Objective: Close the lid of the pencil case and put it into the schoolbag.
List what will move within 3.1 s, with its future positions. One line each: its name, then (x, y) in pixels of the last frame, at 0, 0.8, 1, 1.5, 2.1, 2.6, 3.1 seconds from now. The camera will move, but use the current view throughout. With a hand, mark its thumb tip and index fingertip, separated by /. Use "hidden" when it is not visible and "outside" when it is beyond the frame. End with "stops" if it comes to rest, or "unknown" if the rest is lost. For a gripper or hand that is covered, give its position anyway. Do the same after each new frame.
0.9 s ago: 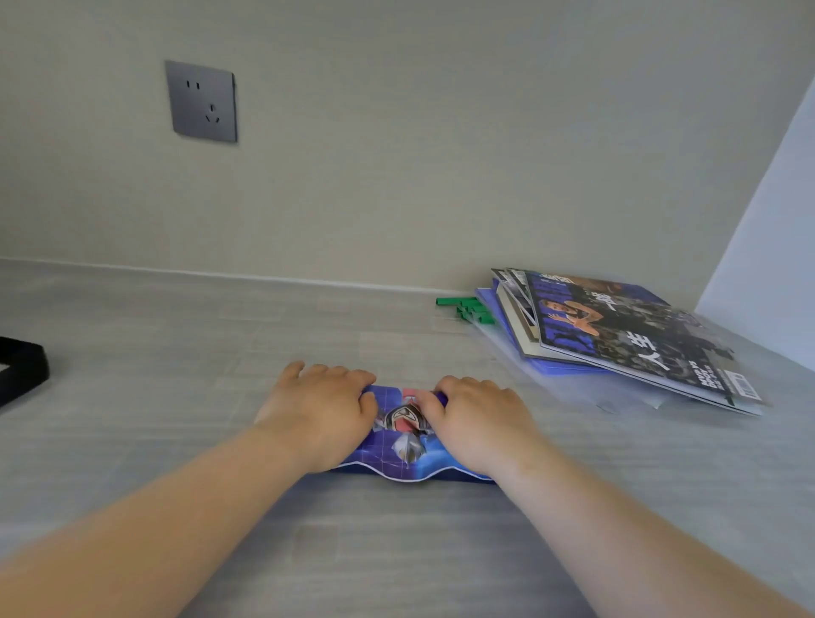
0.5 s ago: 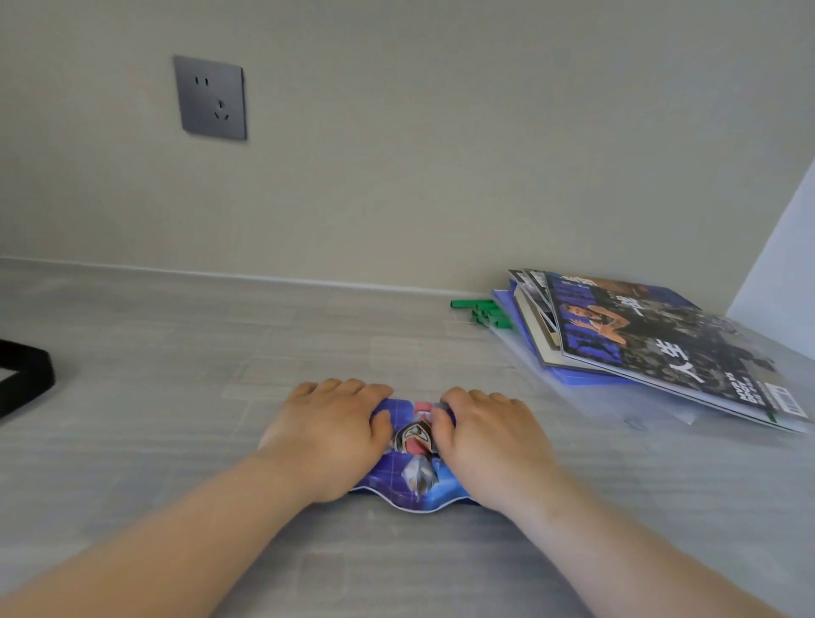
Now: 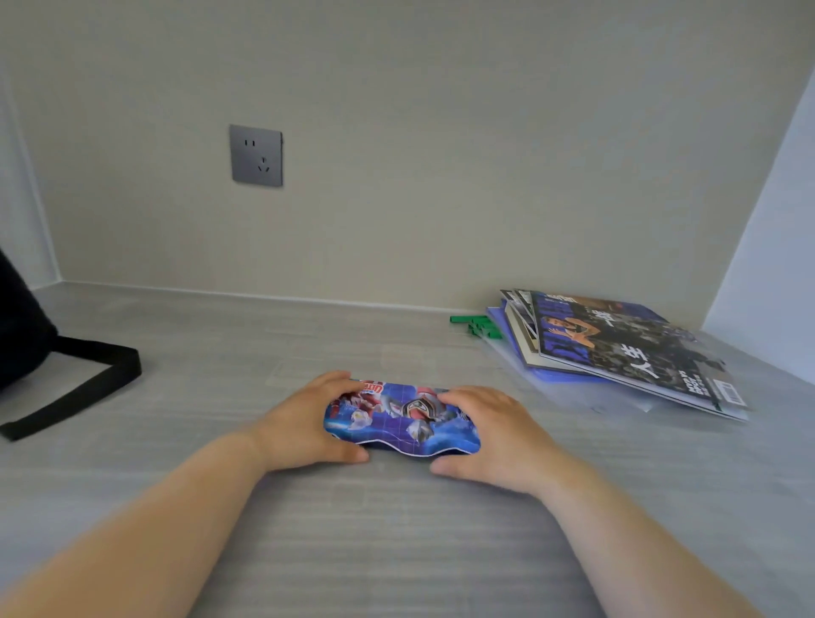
blue cartoon pencil case: (401, 419) (336, 412) (161, 434) outside outside outside outside
black schoolbag: (18, 325) (18, 325) (18, 325) (18, 325) outside outside outside
left hand: (366, 455)/(369, 375) (314, 401)/(276, 418) (133, 399)/(134, 374) outside outside outside outside
right hand: (423, 461)/(424, 387) (353, 407)/(342, 383) (213, 406)/(195, 381) outside outside outside outside

